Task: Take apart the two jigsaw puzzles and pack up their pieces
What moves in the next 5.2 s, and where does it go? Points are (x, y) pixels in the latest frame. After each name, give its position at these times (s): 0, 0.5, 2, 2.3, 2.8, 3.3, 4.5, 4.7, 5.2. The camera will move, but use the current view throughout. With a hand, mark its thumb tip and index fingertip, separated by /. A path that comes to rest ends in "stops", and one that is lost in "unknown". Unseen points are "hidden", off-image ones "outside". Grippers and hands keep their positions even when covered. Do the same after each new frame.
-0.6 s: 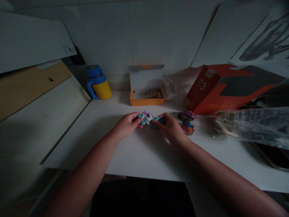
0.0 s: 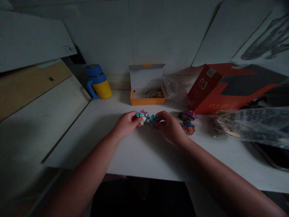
teal puzzle pieces: (148, 119) (149, 126) (150, 125) (169, 107) (155, 120) (154, 122) (152, 121) (151, 122) (152, 123)
left hand: (144, 119)/(143, 119) (146, 129)/(147, 128) (148, 128)/(151, 118) (151, 125)/(149, 118) (151, 129)/(147, 123) (150, 129)/(148, 121) (146, 125)/(152, 121) (146, 124)/(152, 121) (151, 124)/(152, 120)
right hand: (153, 123)/(155, 119) (153, 129)/(152, 122) (154, 128)/(150, 126) (168, 110)/(170, 109) (158, 121)/(160, 119) (156, 124)/(158, 121) (155, 124)/(152, 119) (155, 124)/(153, 112) (152, 128)/(148, 119)

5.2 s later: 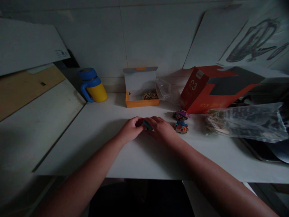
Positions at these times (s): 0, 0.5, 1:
teal puzzle pieces: (147, 125) (184, 118) (183, 126)
right hand: (148, 129)/(144, 121) (179, 123)/(179, 114) (180, 132)/(180, 120)

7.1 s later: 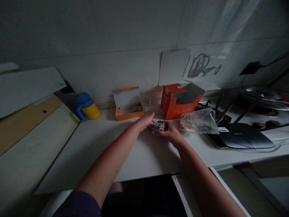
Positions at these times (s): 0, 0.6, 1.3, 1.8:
teal puzzle pieces: (159, 128) (167, 156) (157, 153) (157, 161)
empty clear plastic bag: (150, 102) (152, 106) (151, 136) (154, 141)
left hand: (153, 113)/(154, 122) (147, 100)/(148, 100) (145, 152)/(153, 149) (142, 160)/(148, 150)
right hand: (156, 131)/(161, 123) (179, 167)/(156, 140) (153, 169)/(154, 141) (154, 169)/(156, 150)

